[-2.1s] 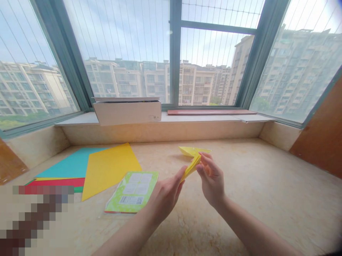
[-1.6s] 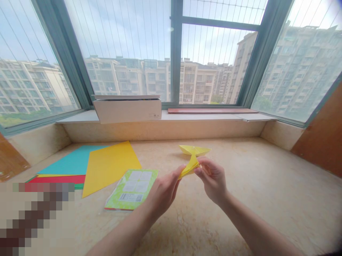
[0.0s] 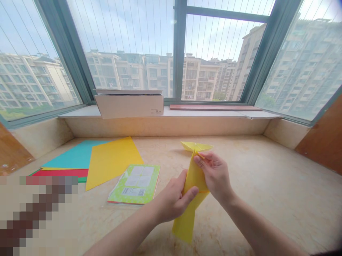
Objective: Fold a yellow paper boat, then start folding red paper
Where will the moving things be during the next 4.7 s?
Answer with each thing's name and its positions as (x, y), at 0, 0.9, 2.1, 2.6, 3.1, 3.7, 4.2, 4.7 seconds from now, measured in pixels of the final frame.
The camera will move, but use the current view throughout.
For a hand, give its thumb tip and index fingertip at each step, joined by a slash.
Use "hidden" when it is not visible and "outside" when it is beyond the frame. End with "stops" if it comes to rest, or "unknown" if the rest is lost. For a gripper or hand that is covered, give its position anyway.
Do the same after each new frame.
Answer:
yellow paper being folded: (192, 192) (204, 159) (205, 164) (201, 164) (203, 164) (207, 166) (204, 164) (203, 165)
left hand: (195, 188)/(194, 184) (185, 170)/(181, 152) (182, 178)/(192, 162) (173, 171)/(185, 159) (185, 181)/(190, 165) (189, 176)/(194, 169) (190, 178)/(192, 163) (187, 179)/(193, 168)
right hand: (195, 158)/(196, 158) (214, 141)/(212, 146) (215, 141)/(220, 141) (208, 146)/(208, 144) (207, 147)/(208, 145) stops

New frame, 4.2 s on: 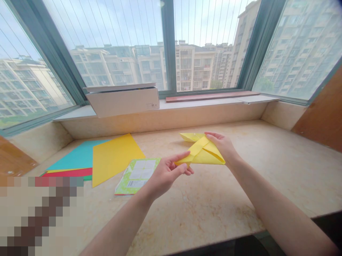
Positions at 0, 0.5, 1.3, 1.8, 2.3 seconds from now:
left hand: (189, 166)/(191, 152) (187, 168)/(192, 157) (185, 165)/(193, 156) (182, 168)/(190, 162) (184, 164)/(189, 162)

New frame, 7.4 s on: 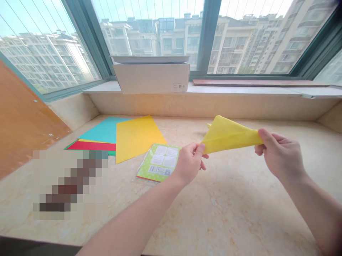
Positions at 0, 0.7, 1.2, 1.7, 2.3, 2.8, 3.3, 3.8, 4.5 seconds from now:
yellow paper being folded: (227, 135) (221, 134) (215, 129) (223, 133) (222, 134) (221, 137) (213, 138) (209, 140) (216, 148)
left hand: (204, 144)/(207, 152) (208, 148)/(202, 146) (198, 142)/(192, 141) (208, 148)/(202, 145) (199, 148)/(200, 150) (214, 149)/(210, 150) (218, 150)/(222, 144) (211, 147)/(212, 144) (221, 155)/(224, 157)
right hand: (259, 130)/(255, 143) (248, 140)/(254, 122) (250, 138)/(247, 131) (261, 135)/(254, 127) (250, 145)/(253, 131) (252, 146)/(251, 138) (232, 158)/(230, 146) (233, 163)/(227, 155) (239, 146)/(233, 141)

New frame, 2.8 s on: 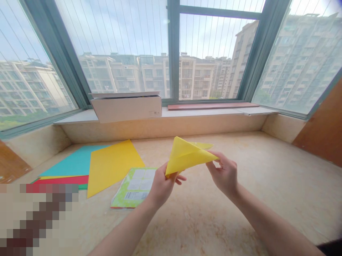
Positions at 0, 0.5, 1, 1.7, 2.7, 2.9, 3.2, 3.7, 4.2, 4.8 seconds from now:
yellow paper being folded: (186, 155) (178, 157) (176, 159) (184, 164) (186, 165) (186, 163) (184, 163) (188, 161) (185, 159) (192, 172)
left hand: (181, 166)/(181, 167) (182, 166)/(187, 161) (179, 164)/(182, 162) (188, 171)/(192, 171) (188, 175)/(196, 170) (181, 170)/(192, 164) (190, 173)/(190, 164) (188, 170)/(187, 162) (188, 169)/(185, 162) (190, 176)/(189, 177)
right hand: (207, 159)/(205, 153) (195, 171)/(188, 162) (195, 175)/(186, 170) (200, 161)/(195, 157) (200, 166)/(193, 150) (205, 163)/(196, 146) (205, 165)/(195, 146) (201, 170)/(196, 146) (197, 159)/(188, 163) (202, 155)/(194, 163)

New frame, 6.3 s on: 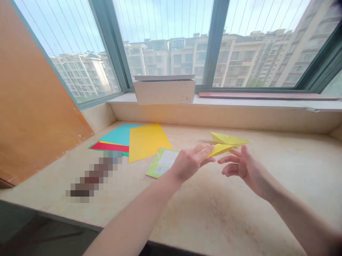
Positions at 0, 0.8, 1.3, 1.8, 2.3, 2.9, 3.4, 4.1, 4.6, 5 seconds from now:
yellow paper being folded: (219, 149) (218, 144) (218, 146) (220, 149) (230, 161) (220, 145) (228, 156) (227, 152) (223, 155) (216, 162)
left hand: (215, 160)/(218, 150) (218, 150)/(215, 154) (218, 151)/(216, 157) (218, 151)/(218, 159) (227, 162)/(222, 171) (209, 144)/(221, 146) (223, 161)/(219, 153) (217, 154)/(213, 155) (213, 162)/(223, 149) (207, 162)/(211, 158)
right hand: (240, 147)/(221, 148) (229, 151)/(220, 149) (231, 149)/(219, 154) (235, 148)/(225, 154) (241, 144)/(228, 148) (228, 163)/(221, 152) (245, 155)/(232, 155) (243, 153)/(238, 138) (228, 158)/(228, 146) (224, 160)/(220, 159)

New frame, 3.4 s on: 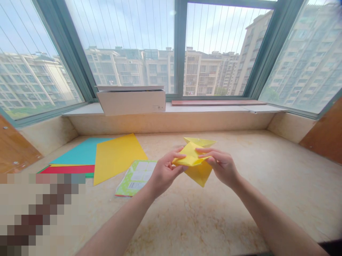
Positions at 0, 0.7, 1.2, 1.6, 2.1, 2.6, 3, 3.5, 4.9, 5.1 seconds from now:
yellow paper being folded: (193, 161) (193, 158) (191, 161) (189, 168) (186, 172) (186, 172) (186, 171) (189, 164) (196, 166) (195, 178)
left hand: (189, 167)/(186, 159) (184, 161)/(182, 162) (183, 168)/(191, 155) (181, 170)/(185, 164) (177, 172)/(178, 176) (179, 170)/(179, 175) (181, 175)/(182, 161) (183, 160)/(183, 149) (183, 161)/(185, 151) (190, 185)/(195, 167)
right hand: (206, 158)/(198, 160) (204, 157)/(201, 143) (195, 163)/(195, 151) (195, 165)/(192, 164) (197, 170)/(195, 174) (197, 171)/(195, 173) (197, 177)/(193, 171) (197, 161)/(190, 158) (206, 157)/(202, 149) (202, 165)/(197, 166)

